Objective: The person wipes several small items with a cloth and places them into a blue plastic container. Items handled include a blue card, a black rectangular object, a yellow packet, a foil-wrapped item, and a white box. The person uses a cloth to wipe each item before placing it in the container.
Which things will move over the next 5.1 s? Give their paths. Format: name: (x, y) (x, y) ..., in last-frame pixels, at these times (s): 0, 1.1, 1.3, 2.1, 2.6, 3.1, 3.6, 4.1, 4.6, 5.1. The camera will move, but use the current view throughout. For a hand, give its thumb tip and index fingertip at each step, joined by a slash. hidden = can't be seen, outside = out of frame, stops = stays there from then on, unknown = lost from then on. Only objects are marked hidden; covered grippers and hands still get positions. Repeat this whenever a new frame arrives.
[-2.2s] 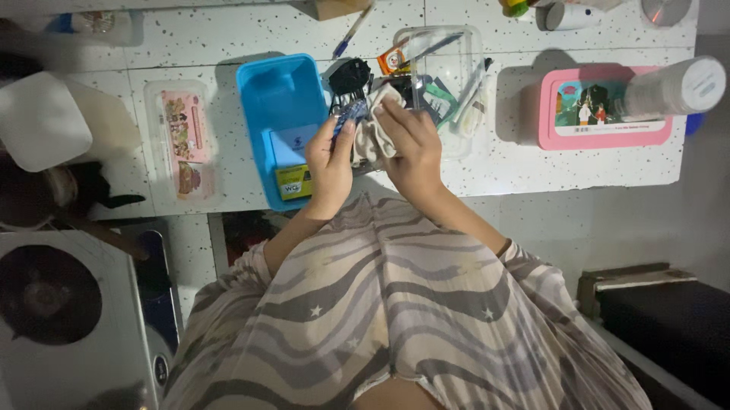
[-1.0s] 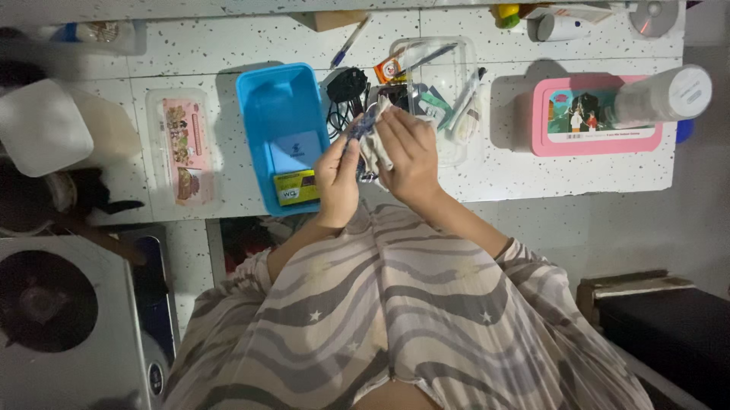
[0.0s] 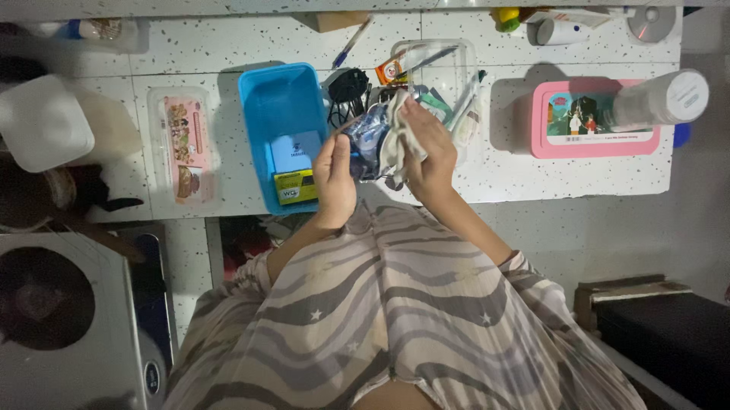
blue foil packet: (367, 132) (364, 118) (363, 116) (373, 125) (365, 124) (365, 113) (359, 119) (356, 118) (361, 121) (374, 138)
off-white wiping cloth: (400, 139) (400, 140) (405, 133) (435, 123) (409, 151) (408, 120) (402, 121) (404, 120) (398, 121) (411, 125)
left hand: (342, 139)/(356, 127) (332, 121)/(341, 111) (335, 122)/(347, 111) (339, 118)/(343, 85) (345, 127)/(352, 104) (341, 126)/(358, 130) (345, 137)/(362, 125) (342, 137)/(358, 110) (332, 129)/(357, 100) (349, 140)/(373, 120)
right hand: (407, 133)/(402, 111) (385, 137)/(387, 122) (392, 126)/(391, 118) (406, 135)/(411, 145) (403, 147)/(404, 137) (368, 166)/(355, 146) (369, 158)/(359, 133) (369, 161)/(358, 134) (384, 178)/(367, 157) (397, 157)/(386, 137)

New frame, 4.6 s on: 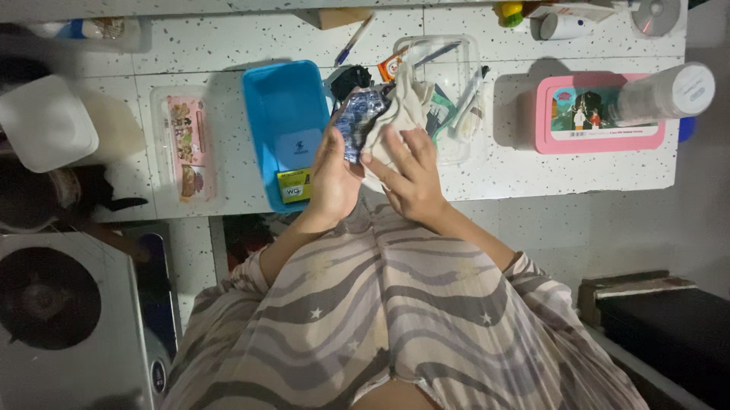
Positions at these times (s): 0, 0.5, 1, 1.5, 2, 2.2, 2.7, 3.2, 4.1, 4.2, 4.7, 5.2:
blue foil packet: (359, 120) (373, 137) (371, 145) (375, 133) (385, 163) (374, 143) (378, 146) (383, 156) (391, 155) (391, 157) (398, 158) (385, 160)
off-white wiping cloth: (397, 120) (409, 123) (397, 122) (414, 115) (417, 159) (426, 128) (418, 145) (416, 148) (420, 159) stops
left hand: (330, 128)/(354, 99) (347, 139)/(371, 118) (355, 144)/(370, 119) (358, 143)/(370, 107) (380, 162)/(399, 150) (380, 156)/(390, 149) (372, 166)/(380, 164) (371, 172)/(371, 163) (378, 167)/(376, 152) (382, 165)/(383, 151) (379, 158)/(384, 150) (367, 158)/(372, 152)
right hand: (384, 177)/(366, 156) (396, 156)/(385, 136) (400, 136)/(385, 108) (408, 139)/(410, 100) (400, 151)/(408, 131) (415, 145)/(417, 149) (411, 155)/(412, 154) (408, 159)/(411, 157) (420, 163)/(422, 157) (420, 163)/(421, 158) (412, 163)/(416, 151) (405, 166)/(399, 145)

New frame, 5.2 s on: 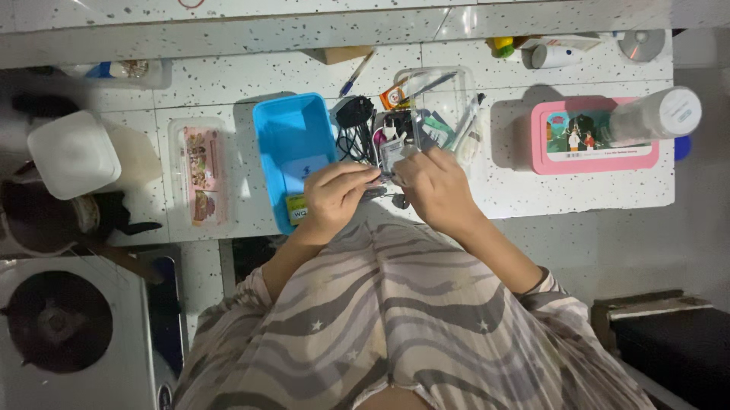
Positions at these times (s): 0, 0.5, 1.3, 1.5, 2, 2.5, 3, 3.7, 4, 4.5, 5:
blue foil packet: (386, 178) (383, 172) (378, 154) (385, 161) (374, 151) (351, 157) (362, 159) (350, 145) (339, 161) (339, 157) (376, 147)
off-white wiping cloth: (415, 176) (406, 174) (407, 154) (416, 148) (394, 175) (417, 159) (414, 136) stops
left hand: (369, 177)/(373, 171) (366, 169)/(365, 162) (377, 155)/(367, 151) (393, 155)/(385, 144) (358, 148)/(353, 141) (334, 158)/(329, 154) (349, 162)/(341, 156) (304, 154)/(326, 157) (302, 156)/(332, 152) (318, 169)/(323, 147) (302, 176)/(291, 150)
right hand: (405, 183)/(398, 164) (401, 168)/(408, 154) (412, 148)/(413, 138) (428, 140)/(425, 133) (393, 167)/(414, 138) (422, 157)/(431, 131) (377, 163)/(375, 153) (365, 161)/(371, 148) (355, 175)/(351, 176) (379, 166)/(373, 143) (395, 150)/(398, 138)

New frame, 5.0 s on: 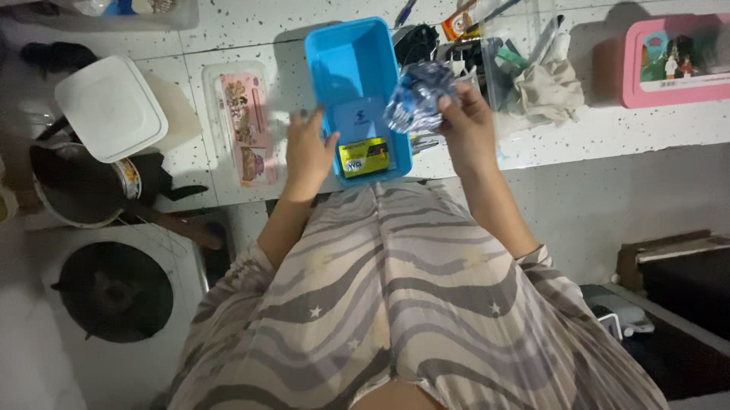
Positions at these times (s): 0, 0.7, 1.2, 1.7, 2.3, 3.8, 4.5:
blue foil packet: (420, 98) (462, 73) (381, 125) (371, 133) (363, 132) (305, 155) (305, 155)
left hand: (335, 135)/(322, 105) (349, 112)/(350, 96) (369, 132)/(361, 101) (348, 134)/(355, 106) (353, 139)/(347, 126) (380, 135)/(351, 84) (404, 135)/(401, 117)
right hand: (442, 100)/(445, 85) (467, 97)/(491, 69) (390, 137)/(393, 101) (386, 137)/(382, 105) (377, 134)/(374, 119) (415, 133)/(450, 89) (448, 134)/(470, 98)

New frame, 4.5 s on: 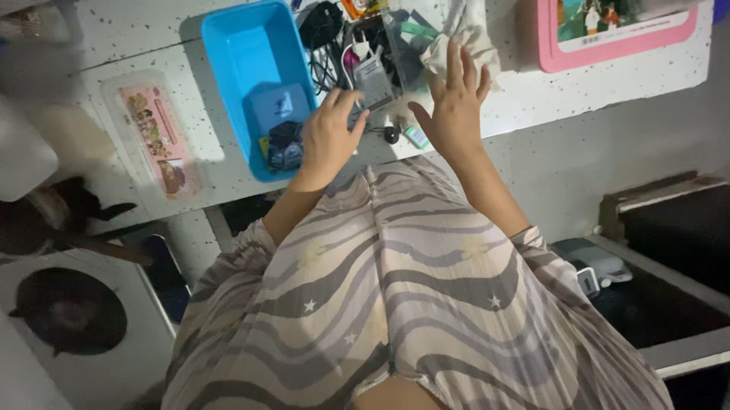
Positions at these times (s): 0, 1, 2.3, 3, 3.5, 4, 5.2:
off-white wiping cloth: (462, 51) (462, 51) (462, 51) (462, 51) (416, 65) hidden (357, 24)
white card with magnetic stripe: hidden hidden hidden (346, 58) (346, 53) (361, 63) (350, 88)
left hand: (365, 113)/(359, 95) (382, 109)/(367, 75) (376, 45)/(366, 51) (332, 89)/(329, 96) (326, 87)/(320, 93) (355, 90)/(347, 99) (354, 102)/(350, 114)
right hand: (412, 108)/(428, 67) (402, 126)/(411, 77) (396, 93)/(403, 47) (408, 90)/(403, 51) (446, 71)/(460, 42) (443, 60)/(456, 45) (346, 84)/(349, 37)

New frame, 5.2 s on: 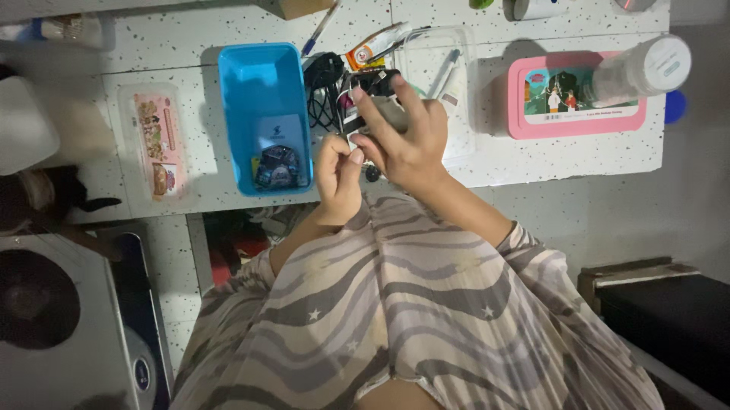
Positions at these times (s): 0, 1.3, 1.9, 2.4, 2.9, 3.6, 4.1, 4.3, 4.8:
off-white wiping cloth: (389, 117) (388, 149) (399, 150) (418, 123) (408, 138) (410, 142) (412, 145) (376, 143) (386, 161)
white card with magnetic stripe: (356, 139) (373, 134) (375, 145) (372, 148) (359, 125) (351, 125) (365, 119) (369, 145) (368, 147)
left hand: (358, 151)/(353, 161) (359, 154)/(349, 159) (365, 165)/(353, 168) (340, 138)/(370, 140) (339, 131)/(351, 122) (334, 140)/(334, 124) (352, 139)/(353, 123) (374, 155)/(383, 142) (372, 163)/(374, 134)
right hand: (355, 136)/(363, 100) (394, 119)/(386, 100) (382, 155)/(394, 129) (387, 149)/(391, 144) (384, 118)/(375, 122) (387, 122)/(367, 134) (414, 123)/(433, 110) (374, 147)/(385, 118) (377, 124)/(364, 75)

